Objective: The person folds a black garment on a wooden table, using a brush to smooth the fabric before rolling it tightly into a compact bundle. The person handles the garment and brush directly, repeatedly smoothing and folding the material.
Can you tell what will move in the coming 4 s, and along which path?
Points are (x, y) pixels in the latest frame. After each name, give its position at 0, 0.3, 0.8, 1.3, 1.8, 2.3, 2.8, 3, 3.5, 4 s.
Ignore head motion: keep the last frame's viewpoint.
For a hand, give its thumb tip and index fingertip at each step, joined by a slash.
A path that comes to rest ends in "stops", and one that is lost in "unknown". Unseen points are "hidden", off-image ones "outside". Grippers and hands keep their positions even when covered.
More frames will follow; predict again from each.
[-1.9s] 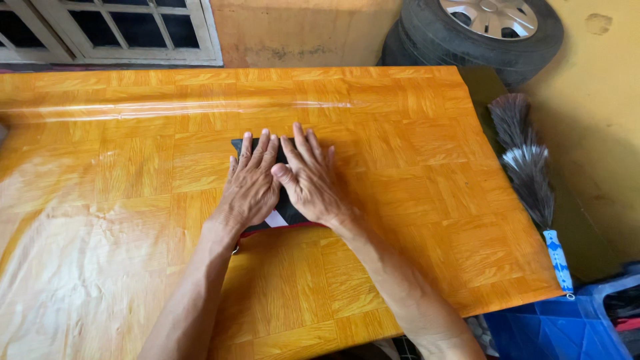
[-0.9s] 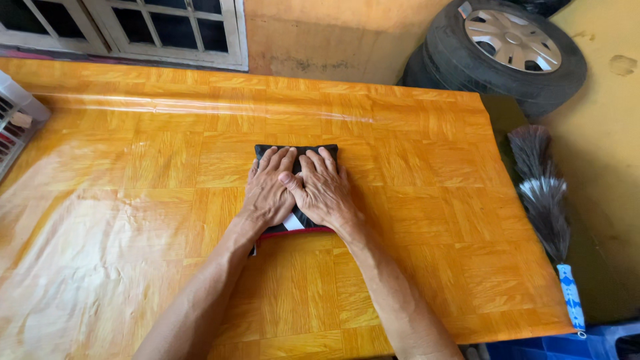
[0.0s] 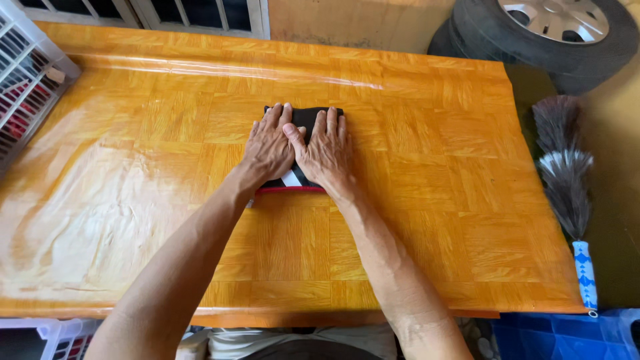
black zip pouch with white VISION stripe: (302, 150) (300, 150) (300, 149) (284, 170) (77, 274) outside outside outside outside hidden
left hand: (306, 133)/(292, 111) (303, 136)/(290, 111) (312, 140)/(277, 110) (264, 160)/(215, 136) outside/(28, 295) outside outside outside outside (254, 283)/(243, 247)
right hand: (289, 132)/(323, 119) (288, 133)/(322, 119) (311, 133)/(340, 119) (309, 154)/(316, 148) (122, 240)/(143, 200) outside outside outside outside (277, 271)/(299, 225)

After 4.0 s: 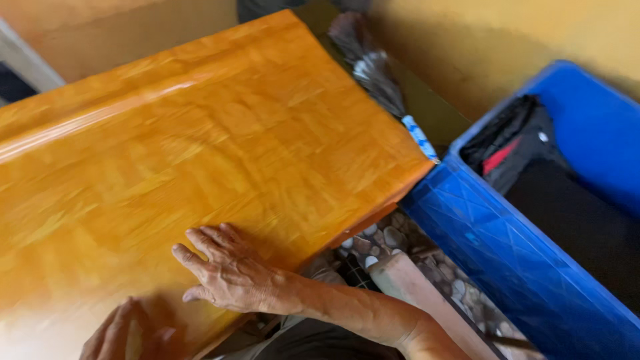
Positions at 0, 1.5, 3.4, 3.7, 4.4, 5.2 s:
black garment with red patch and reflective stripe: (575, 220) outside (223, 187) (168, 214) (106, 230) (81, 244)
feather duster with blue handle: (380, 82) (380, 82) (380, 82) (380, 82) (380, 82) (397, 86)
left hand: (176, 331)/(137, 312) (496, 172)/(484, 150) unknown
right hand: (189, 305)/(178, 252) (536, 149)/(535, 147) (374, 122)/(370, 132) (356, 113)/(353, 120) (191, 222)/(178, 183) (426, 134)/(429, 119)

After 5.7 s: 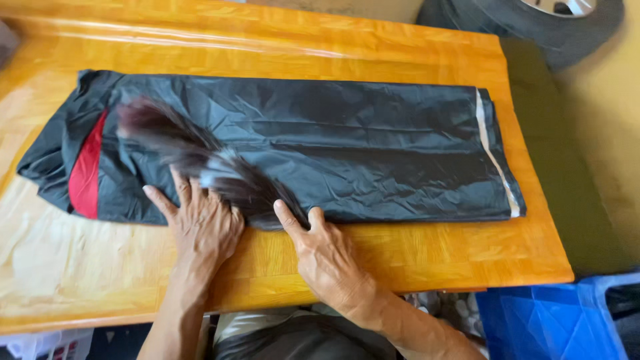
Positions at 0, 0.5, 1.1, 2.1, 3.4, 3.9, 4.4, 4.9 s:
black garment with red patch and reflective stripe: (280, 150) (280, 150) (280, 150) (280, 150) (291, 152) (280, 149) (290, 115) (276, 117)
feather duster with blue handle: (228, 175) (540, 152) (556, 174) (197, 154) (490, 182) (401, 212) (286, 154) (542, 206)
left hand: (240, 203)/(211, 175) (248, 199)/(208, 167) (248, 198)/(206, 164) (195, 206)/(115, 184) (263, 202)/(266, 206) (257, 160)/(271, 149) (249, 47)/(277, 44) (242, 19)/(267, 6)
right hand: (318, 238)/(289, 203) (520, 250)/(529, 200) (544, 248)/(555, 210) (279, 205)/(256, 180) (496, 270)/(510, 242) (460, 300)/(458, 275) (365, 229)/(337, 192) (539, 276)/(550, 257)

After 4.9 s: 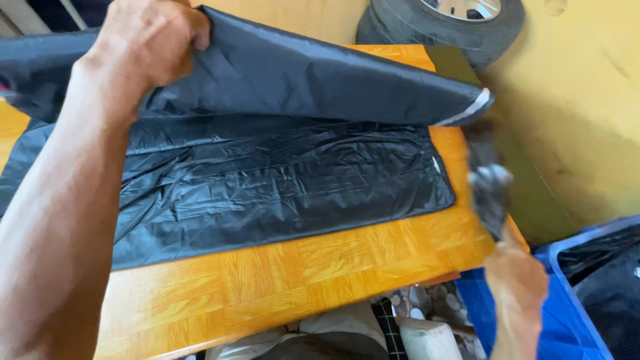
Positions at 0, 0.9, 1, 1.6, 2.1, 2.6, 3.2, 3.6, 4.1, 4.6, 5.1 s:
black garment with red patch and reflective stripe: (230, 145) (246, 147) (249, 149) (226, 158) (227, 174) (237, 167) (259, 165) (231, 233) (213, 168) (219, 172) (219, 172)
feather duster with blue handle: (490, 188) (163, 197) (110, 279) (454, 195) (423, 170) (480, 153) (493, 137) (493, 137) (493, 137) (476, 146) (262, 159)
left hand: (183, 60)/(205, 46) (188, 61)/(215, 62) (188, 63)/(216, 64) (180, 101)/(207, 102) (210, 240)/(214, 237) (205, 234)/(210, 235) (123, 189)/(153, 178) (168, 191)/(176, 196) (172, 128)/(188, 130) (239, 199)/(220, 147) (217, 214)/(195, 180)
right hand: (499, 251)/(506, 233) (244, 243)/(217, 225) (222, 263)/(193, 245) (488, 282)/(482, 245) (461, 252)/(467, 223) (475, 209)/(501, 187) (452, 162)/(419, 164) (398, 154)/(396, 141) (370, 105)/(372, 86) (488, 230)/(498, 205) (334, 247)/(308, 211)

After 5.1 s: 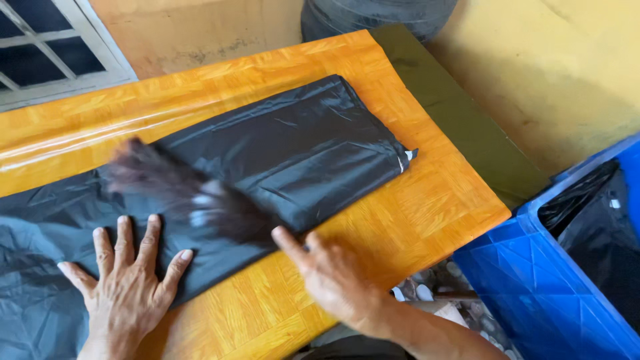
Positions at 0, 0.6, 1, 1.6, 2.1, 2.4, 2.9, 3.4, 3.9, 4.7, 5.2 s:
black garment with red patch and reflective stripe: (175, 205) (175, 205) (175, 205) (175, 205) (175, 205) (175, 205) (175, 205) (175, 205) (175, 205) (187, 212) (181, 208)
feather duster with blue handle: (212, 205) (322, 166) (185, 239) outside (82, 250) (251, 166) (141, 343) outside (50, 249) (459, 124) (457, 130)
left hand: (188, 261)/(155, 230) (188, 264)/(155, 225) (184, 260)/(145, 224) (208, 347)/(167, 273) (189, 300)/(123, 252) (167, 244)/(152, 225) (164, 138)/(150, 167) (180, 130)/(172, 126) (178, 138)/(171, 175) (163, 197)/(143, 159) (158, 204)/(153, 173)
right hand: (319, 263)/(283, 233) (389, 239)/(368, 201) (310, 262)/(281, 237) (174, 277)/(170, 276) (222, 260)/(194, 247) (328, 223)/(311, 195) (292, 306)/(252, 296) (180, 273)/(178, 270) (208, 281)/(175, 278) (490, 194)/(483, 174) (276, 146)/(254, 104)

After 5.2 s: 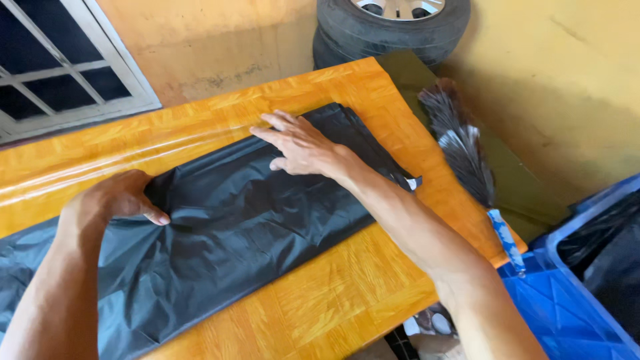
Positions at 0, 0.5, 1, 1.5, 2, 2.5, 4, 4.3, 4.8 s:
black garment with red patch and reflective stripe: (185, 235) (183, 259) (156, 168) (187, 263) (196, 261) (209, 258) (184, 276) (187, 271) (178, 269)
left hand: (163, 231)/(162, 201) (155, 244)/(149, 224) (49, 206)/(52, 211) (177, 326)/(181, 328) (174, 341)/(185, 323) (187, 295)/(151, 258) outside outside outside
right hand: (277, 174)/(256, 134) (320, 155)/(319, 145) (386, 93)/(369, 94) (388, 238)/(373, 235) (294, 269)/(283, 222) (269, 268)/(262, 225) (64, 285)/(65, 251) (51, 305)/(49, 257) (44, 330)/(47, 263)

